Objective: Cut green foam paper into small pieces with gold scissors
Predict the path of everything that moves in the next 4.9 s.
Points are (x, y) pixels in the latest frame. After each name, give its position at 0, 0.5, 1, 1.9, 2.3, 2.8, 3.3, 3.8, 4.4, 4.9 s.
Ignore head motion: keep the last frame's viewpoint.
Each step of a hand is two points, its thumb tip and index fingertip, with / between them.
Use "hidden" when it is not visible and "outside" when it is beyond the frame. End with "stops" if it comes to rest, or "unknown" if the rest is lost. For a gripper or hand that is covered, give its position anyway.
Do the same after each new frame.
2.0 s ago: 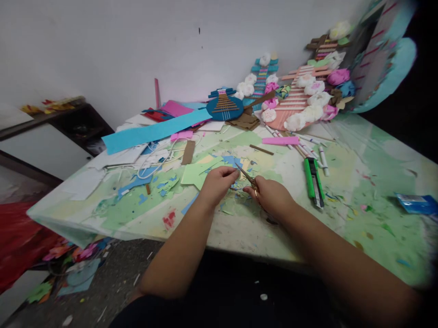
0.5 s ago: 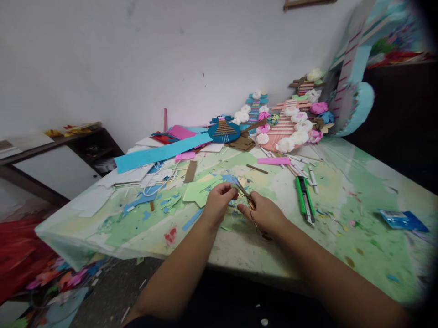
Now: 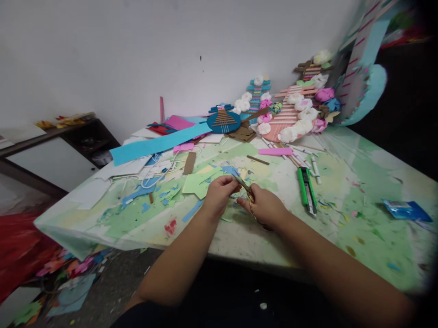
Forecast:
gold scissors: (249, 193) (249, 191) (249, 191) (249, 193) (249, 192) (250, 192) (248, 192) (249, 191) (251, 186) (270, 178)
small green foam piece: (238, 182) (238, 182) (241, 183) (232, 178) (231, 177) (234, 179) (233, 180) (233, 180) hidden hidden
left hand: (240, 181)/(240, 181) (240, 179)/(238, 180) (240, 180)/(237, 182) (234, 181)/(235, 181) (232, 179)/(233, 179) (236, 180)/(237, 185) (236, 182)/(238, 186) (233, 181)/(234, 185) (184, 182)/(186, 182) (173, 194)/(172, 187)
right hand: (239, 199)/(249, 197) (238, 200)/(248, 196) (241, 196)/(249, 195) (240, 198)/(251, 196) (241, 197)/(252, 196) (239, 200)/(251, 196) (239, 200)/(250, 196) (240, 198)/(251, 196) (241, 195)/(247, 185) (256, 180)/(260, 175)

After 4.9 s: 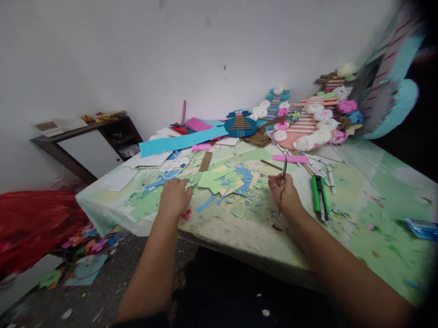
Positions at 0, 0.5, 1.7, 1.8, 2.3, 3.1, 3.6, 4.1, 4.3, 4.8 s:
gold scissors: (283, 180) (279, 181) (277, 184) (277, 182) (323, 178) (309, 176) (291, 176) (283, 180) (287, 176) (264, 188)
green foam strip: hidden hidden (180, 168) (179, 169) (219, 144) hidden hidden (226, 165) stops
small green foam piece: hidden hidden hidden hidden hidden hidden (265, 179) (259, 182) (254, 182) (253, 176)
left hand: (191, 186)/(190, 180) (212, 180)/(204, 170) (186, 176)/(183, 176) (187, 179)/(183, 179) (220, 162)/(219, 164) (267, 182)/(266, 179) (265, 179)/(263, 179) (257, 182)/(253, 182) (252, 181)/(248, 179) (250, 176)/(246, 174)
right hand: (269, 181)/(274, 178) (266, 182)/(270, 181) (265, 182)/(270, 180) (265, 182)/(270, 181) (319, 171)/(311, 173) (297, 170)/(295, 175) (272, 182)/(280, 176) (264, 187)/(270, 180) (272, 179)/(278, 179) (254, 195)/(261, 193)

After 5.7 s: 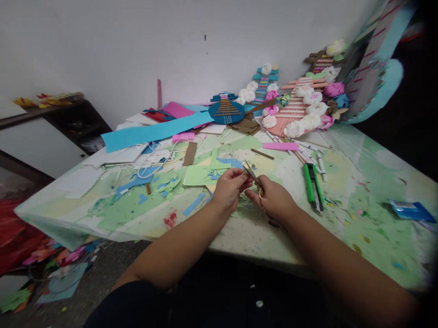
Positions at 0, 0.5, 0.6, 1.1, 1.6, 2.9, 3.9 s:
gold scissors: (257, 182) (258, 182) (258, 182) (258, 183) (257, 185) (281, 171) (257, 185)
small green foam piece: (248, 171) (250, 173) (249, 173) (245, 171) (240, 168) (256, 180) (244, 172)
left hand: (249, 174)/(244, 174) (251, 174)/(245, 174) (251, 173)/(244, 175) (247, 173)/(244, 173) (241, 171)/(241, 168) (258, 187)/(262, 182) (246, 169)/(244, 169)
right hand: (248, 192)/(256, 187) (248, 190)/(257, 187) (248, 189)/(256, 187) (248, 190)/(257, 187) (248, 190)/(257, 189) (265, 175)/(270, 178) (246, 193)/(257, 191)

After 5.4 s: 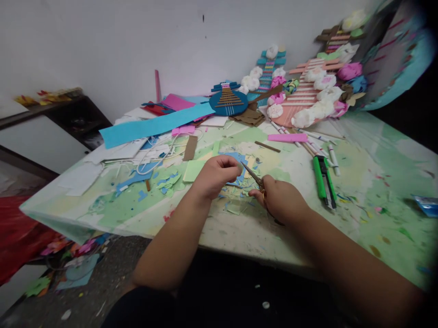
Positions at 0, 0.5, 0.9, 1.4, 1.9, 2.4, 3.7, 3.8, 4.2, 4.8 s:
gold scissors: (260, 183) (259, 183) (260, 182) (261, 181) (293, 164) (319, 155) (283, 165) (282, 164) (295, 162) (282, 166)
small green foam piece: hidden hidden hidden hidden hidden hidden hidden hidden (234, 154) (256, 174)
left hand: (240, 171)/(239, 172) (244, 166)/(246, 169) (249, 168)/(249, 175) (250, 168)/(250, 174) (248, 170)/(247, 173) (156, 168)/(157, 169) (253, 166)/(253, 169) (251, 167)/(250, 169) (233, 153)/(230, 155) (256, 173)/(255, 170)
right hand: (250, 191)/(263, 187) (248, 194)/(261, 189) (248, 193)/(262, 188) (250, 189)/(265, 186) (273, 167)/(281, 167) (298, 154)/(307, 158) (271, 170)/(276, 169) (270, 171)/(275, 169) (279, 162)/(285, 163) (261, 177)/(269, 170)

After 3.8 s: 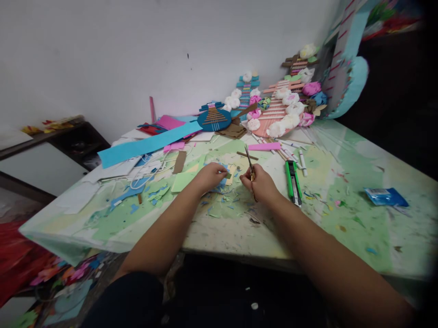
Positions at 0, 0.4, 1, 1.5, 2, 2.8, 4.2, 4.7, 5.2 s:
gold scissors: (251, 170) (261, 167) (250, 172) (252, 170) (245, 176) (235, 184) stops
small green foam piece: hidden (213, 165) (230, 180) (231, 183) (224, 180) (224, 175) (218, 173) stops
left hand: (227, 175)/(228, 176) (210, 164)/(209, 166) (229, 179)/(231, 177) (228, 182)/(230, 180) (222, 175)/(220, 174) (224, 176)/(222, 174) (217, 172)/(217, 171) stops
right hand: (242, 177)/(247, 175) (248, 169)/(255, 169) (233, 182)/(241, 176) (238, 177)/(245, 174) (234, 178)/(241, 180) (224, 194)/(235, 189) stops

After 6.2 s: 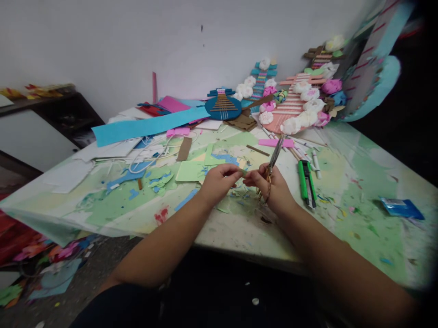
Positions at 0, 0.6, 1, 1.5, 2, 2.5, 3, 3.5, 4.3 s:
gold scissors: (270, 168) (250, 180) (251, 180) (249, 184) (246, 187) (246, 184) (245, 186) (246, 184) (253, 177)
small green foam piece: (246, 172) (240, 168) (242, 171) (236, 173) (225, 171) (233, 176) (232, 175) (231, 172) hidden
left hand: (243, 173)/(243, 173) (240, 169)/(237, 171) (241, 170)/(236, 170) (237, 174)/(229, 174) (225, 177)/(223, 176) (231, 180)/(235, 183) (233, 177)/(236, 182) (233, 175)/(231, 184) (213, 160)/(210, 166)
right hand: (253, 173)/(261, 173) (240, 188)/(248, 186) (242, 185)/(250, 186) (239, 189)/(249, 189) (237, 192)/(251, 190) (236, 194)/(248, 192) (236, 195)/(248, 191) (238, 191)/(249, 191) (245, 181)/(251, 184)

